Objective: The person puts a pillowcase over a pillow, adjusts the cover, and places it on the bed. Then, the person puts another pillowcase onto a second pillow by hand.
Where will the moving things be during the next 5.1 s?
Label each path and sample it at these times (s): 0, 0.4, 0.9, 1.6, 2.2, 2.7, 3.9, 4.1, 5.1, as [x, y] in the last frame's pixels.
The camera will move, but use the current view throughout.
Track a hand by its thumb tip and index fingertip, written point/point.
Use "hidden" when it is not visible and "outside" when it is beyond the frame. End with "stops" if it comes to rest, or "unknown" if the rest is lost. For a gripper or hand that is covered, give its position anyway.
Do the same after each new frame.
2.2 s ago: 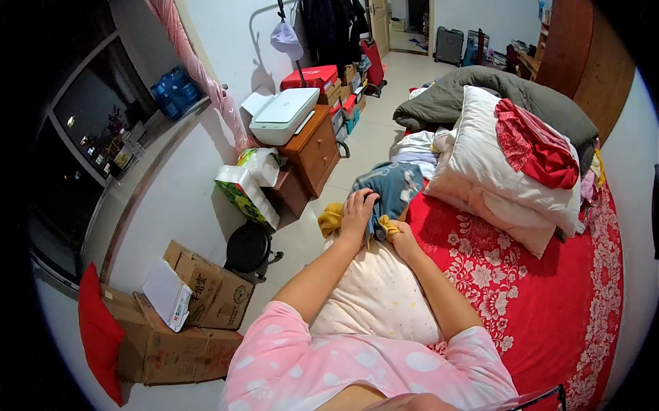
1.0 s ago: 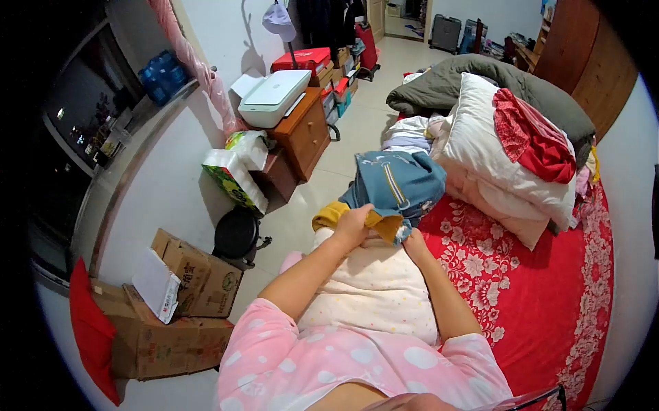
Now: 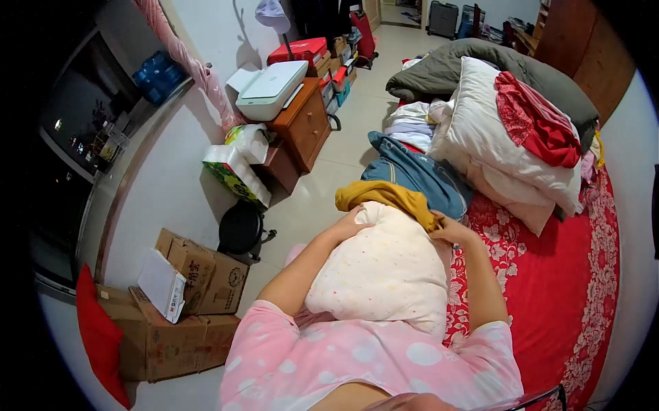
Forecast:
white dotted pillow: [383, 269] [394, 276] [392, 275] [393, 271] [395, 267] [385, 267] [399, 274] stops
blue and yellow pillowcase: [410, 185] [408, 177] [417, 180] [429, 179] [385, 153] [370, 166] [397, 172] [412, 170] [400, 166]
left hand: [375, 226]/[367, 206] [390, 243]/[394, 215] [399, 231]/[392, 213] [390, 179]/[399, 181] [413, 192]/[416, 184] [362, 205]/[361, 180] [399, 210]/[405, 200] [383, 199]/[388, 187] [416, 215]/[414, 193]
right hand: [428, 234]/[429, 217] [404, 218]/[400, 187] [405, 200]/[396, 189] [409, 214]/[408, 199] [411, 191]/[421, 177] [401, 184]/[406, 182] [446, 203]/[436, 196] [447, 206]/[438, 198] [442, 196]/[441, 182]

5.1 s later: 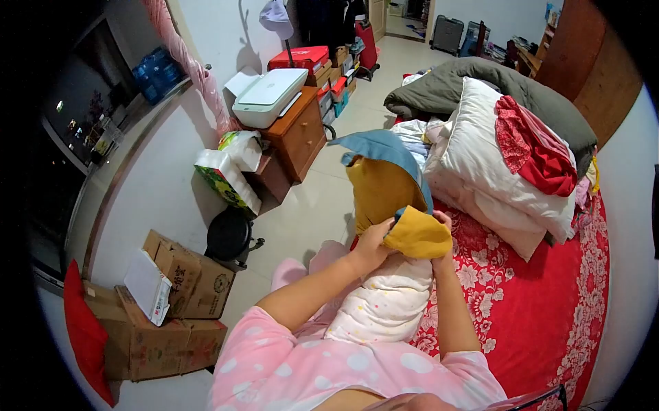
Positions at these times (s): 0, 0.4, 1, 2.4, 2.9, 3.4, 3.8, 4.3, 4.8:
white dotted pillow: [385, 298] [374, 299] [361, 299] [344, 286] [350, 306] [355, 296] [351, 302] stops
blue and yellow pillowcase: [391, 193] [389, 189] [368, 197] [325, 212] [345, 199] [367, 214] [377, 216] [384, 219] [384, 220]
left hand: [403, 245]/[403, 222] [386, 239]/[386, 224] [353, 225]/[354, 195] [352, 206]/[350, 204] [373, 232]/[370, 227] [371, 254]/[375, 235] [351, 223]/[360, 217] [351, 239]/[357, 232] [337, 227]/[340, 217]
right hand: [432, 226]/[432, 210] [408, 248]/[409, 237] [367, 247]/[368, 236] [356, 255]/[361, 243] [372, 232]/[393, 209] [395, 243]/[395, 239] [382, 258]/[382, 249] [400, 266]/[397, 262] [379, 255]/[395, 226]

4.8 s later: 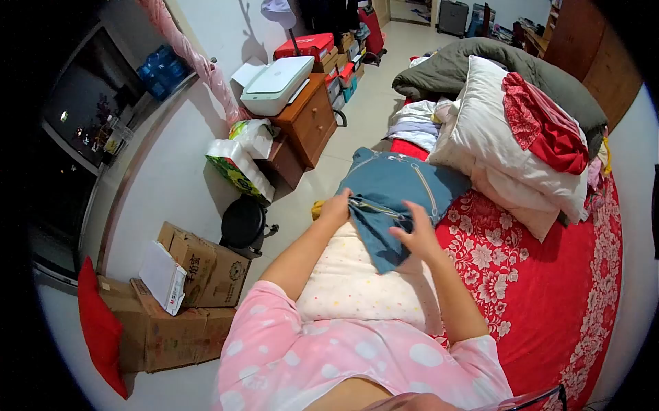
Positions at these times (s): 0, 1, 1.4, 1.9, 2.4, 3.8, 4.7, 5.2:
white dotted pillow: [362, 283] [362, 284] [365, 289] [361, 293] [360, 281] [377, 252] [377, 254] [364, 269]
blue and yellow pillowcase: [395, 197] [379, 189] [384, 198] [382, 207] [382, 196] [392, 171] [385, 184] [388, 186]
left hand: [349, 207]/[351, 196] [345, 228]/[350, 219] [327, 246]/[335, 236] [322, 243]/[310, 234] [331, 222]/[344, 222] [360, 233]/[360, 214] [368, 205]/[355, 192] [337, 237]/[340, 233]
right hand: [391, 231]/[406, 202] [401, 242]/[397, 237] [400, 250]/[397, 241] [398, 261]/[401, 261] [405, 231]/[398, 223] [411, 209]/[409, 192] [351, 295]/[355, 290] [346, 240]/[343, 227]

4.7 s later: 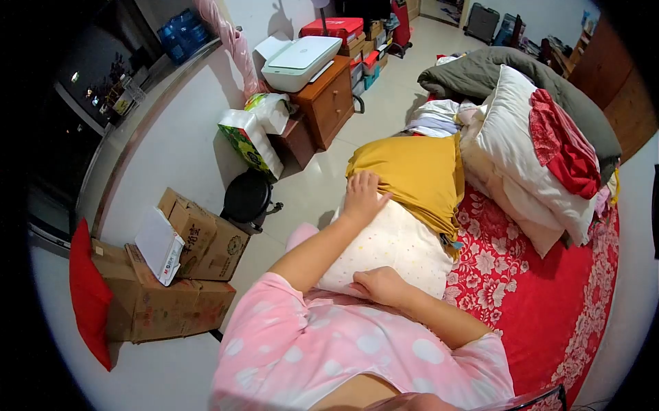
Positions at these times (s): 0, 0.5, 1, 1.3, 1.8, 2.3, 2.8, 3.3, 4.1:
white dotted pillow: [391, 247] [377, 260] [392, 262] [398, 261] [389, 264] [387, 256] [370, 253] [360, 262] [362, 262]
blue and yellow pillowcase: [412, 177] [415, 180] [411, 175] [409, 173] [411, 177] [413, 174] [402, 177] [399, 186] [394, 184]
left hand: [387, 195]/[376, 181] [352, 223]/[355, 220] [369, 214]/[369, 204] [377, 210]/[377, 208] [376, 204]/[375, 202] [363, 195]/[365, 192] [339, 195]/[344, 186] [318, 208]/[322, 200] [334, 224]/[326, 197]
right hand: [360, 285]/[365, 280] [364, 228]/[363, 215] [392, 227]/[400, 228] [402, 218]/[408, 220] [408, 224]/[415, 211] [457, 201]/[449, 195] [440, 229]/[438, 221] [421, 272]/[420, 268] [426, 222]/[430, 209]

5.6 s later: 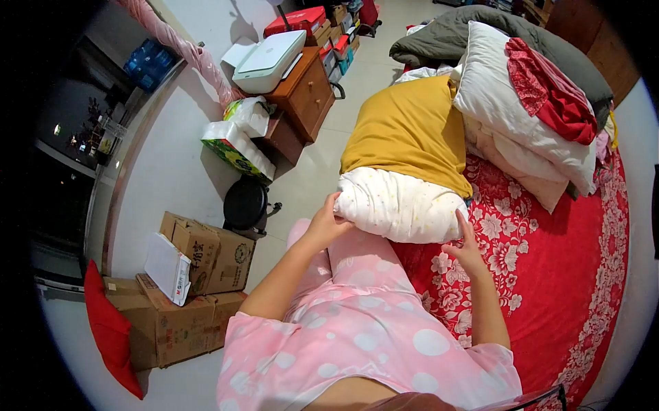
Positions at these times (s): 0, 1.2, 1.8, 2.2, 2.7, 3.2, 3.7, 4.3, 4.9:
white dotted pillow: [399, 207] [400, 191] [387, 201] [405, 191] [408, 177] [439, 144] [415, 172] [410, 177] [386, 186]
blue and yellow pillowcase: [408, 132] [406, 119] [408, 126] [410, 124] [405, 116] [391, 124] [379, 150] [392, 138] [398, 149]
left hand: [353, 222]/[340, 194] [397, 161]/[394, 150] [342, 214]/[333, 199] [403, 179]/[400, 176] [369, 159]/[361, 148] [390, 186]/[386, 177] [318, 229]/[314, 215] [364, 212]/[361, 209] [393, 248]/[397, 241]
right hand: [445, 249]/[460, 210] [446, 149]/[446, 164] [431, 170]/[437, 181] [392, 211]/[414, 194] [431, 157]/[432, 167] [487, 118]/[472, 117] [444, 142]/[438, 149] [438, 150]/[433, 157] [402, 173]/[401, 179]

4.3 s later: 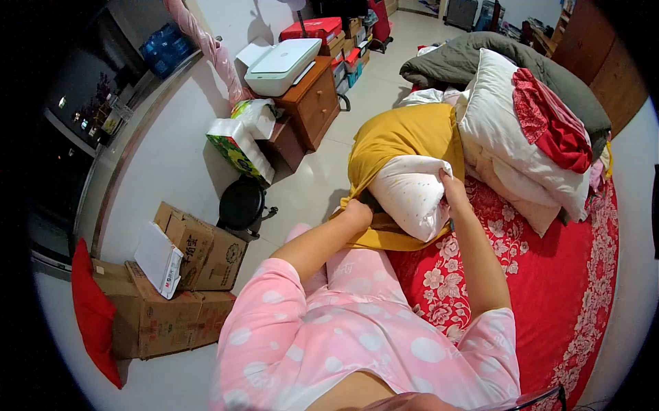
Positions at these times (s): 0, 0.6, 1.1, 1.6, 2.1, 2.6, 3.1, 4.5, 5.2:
white dotted pillow: [412, 193] [388, 199] [392, 202] [391, 209] hidden hidden hidden hidden [352, 213]
blue and yellow pillowcase: [397, 154] [404, 165] [403, 186] [406, 187] [408, 181] [408, 183] [406, 190] [373, 202] [375, 200]
left hand: [363, 222]/[361, 220] [393, 258]/[396, 251] [378, 211]/[378, 206] [372, 231]/[358, 224] [376, 163]/[370, 166] [379, 215]/[374, 200] [374, 207]/[368, 186] [321, 229]/[315, 219] [340, 241]/[347, 220]
right hand: [441, 169]/[435, 176] [405, 188]/[403, 194] [416, 217]/[413, 217] [447, 217]/[445, 210] [444, 198]/[447, 189] [401, 200]/[402, 194] [426, 213]/[429, 213] [355, 238]/[351, 222] [353, 237]/[348, 231]

